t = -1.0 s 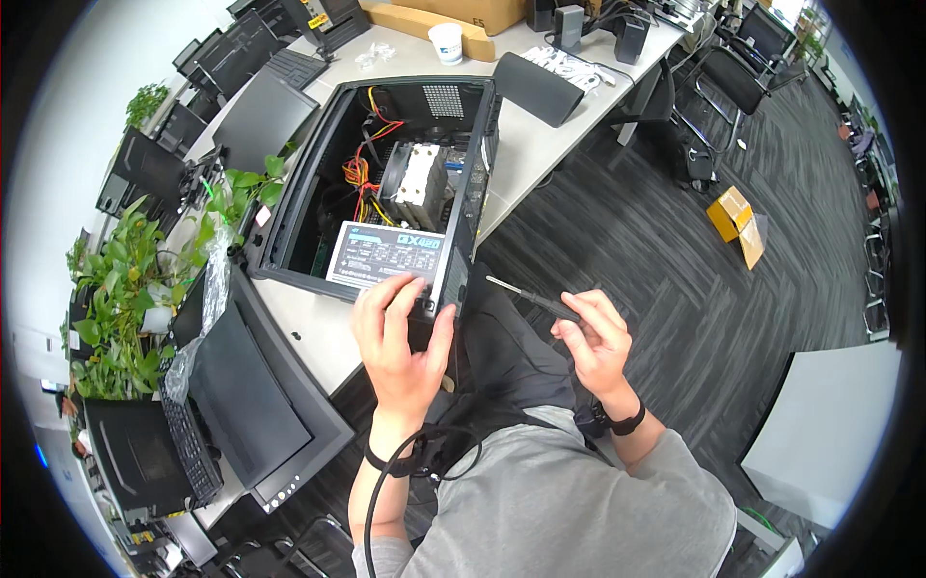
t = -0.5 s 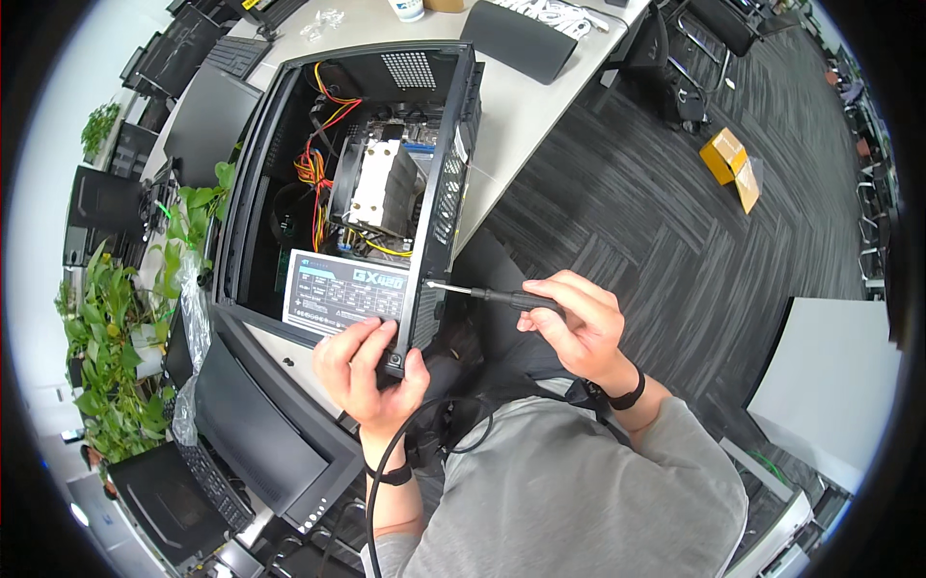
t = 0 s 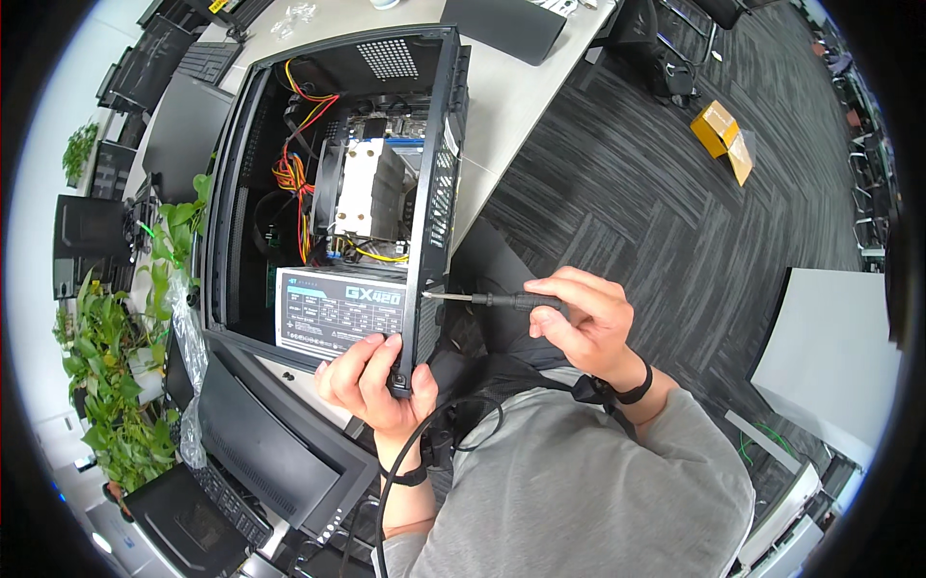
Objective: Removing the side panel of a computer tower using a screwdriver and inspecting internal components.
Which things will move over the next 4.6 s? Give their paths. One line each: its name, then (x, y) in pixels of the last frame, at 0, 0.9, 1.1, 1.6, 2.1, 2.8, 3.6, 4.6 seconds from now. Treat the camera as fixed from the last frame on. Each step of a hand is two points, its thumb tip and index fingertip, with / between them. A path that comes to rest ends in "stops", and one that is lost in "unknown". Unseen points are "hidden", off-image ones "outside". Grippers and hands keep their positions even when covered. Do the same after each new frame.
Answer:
black-handled screwdriver: (498, 299) (497, 304) (503, 302) (495, 291) (494, 286) (431, 311) (464, 297) (477, 308)
left hand: (425, 360)/(394, 341) (430, 360)/(395, 340) (429, 359)/(394, 339) (429, 356)/(396, 336) (432, 355)/(398, 336) (376, 359)/(349, 357) (435, 298)/(455, 266) (439, 296)/(442, 255)
right hand: (529, 313)/(525, 284) (520, 324)/(522, 297) (521, 318)/(522, 296) (518, 303)/(519, 282) (515, 290)/(508, 278) (431, 325)/(419, 293) (487, 322)/(481, 295) (490, 323)/(488, 296)

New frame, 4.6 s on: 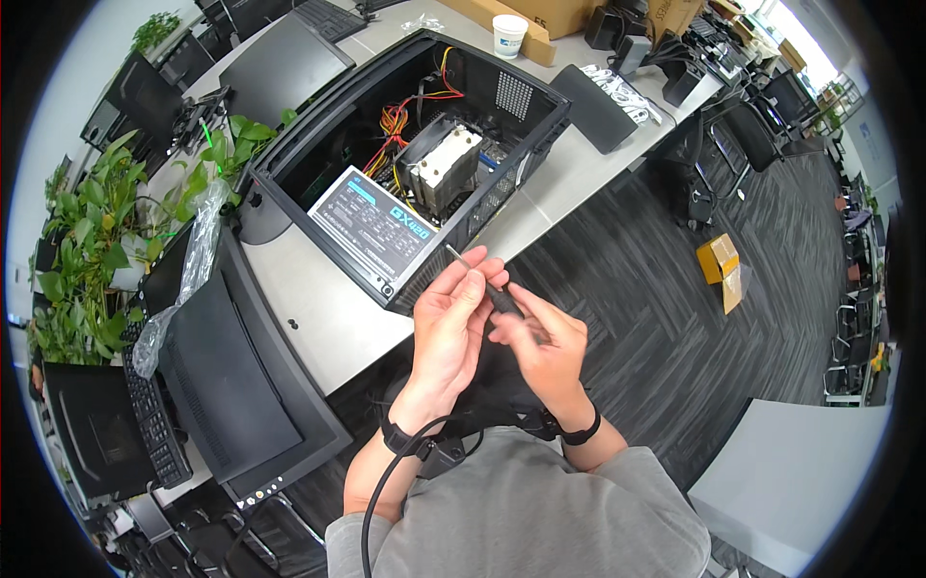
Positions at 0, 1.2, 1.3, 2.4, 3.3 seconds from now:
black-handled screwdriver: (496, 296) (504, 293) (505, 293) (577, 298) (513, 316)
small metal screw: (447, 246) (450, 251) (452, 250) (466, 337) (328, 319)
left hand: (474, 270)/(481, 247) (463, 263)/(475, 246) (457, 260)/(470, 245) (450, 338)/(452, 327) (382, 348)/(373, 332)
right hand: (501, 315)/(508, 290) (512, 311)/(517, 290) (513, 310)/(518, 289) (581, 325)/(592, 316) (526, 333)/(529, 314)

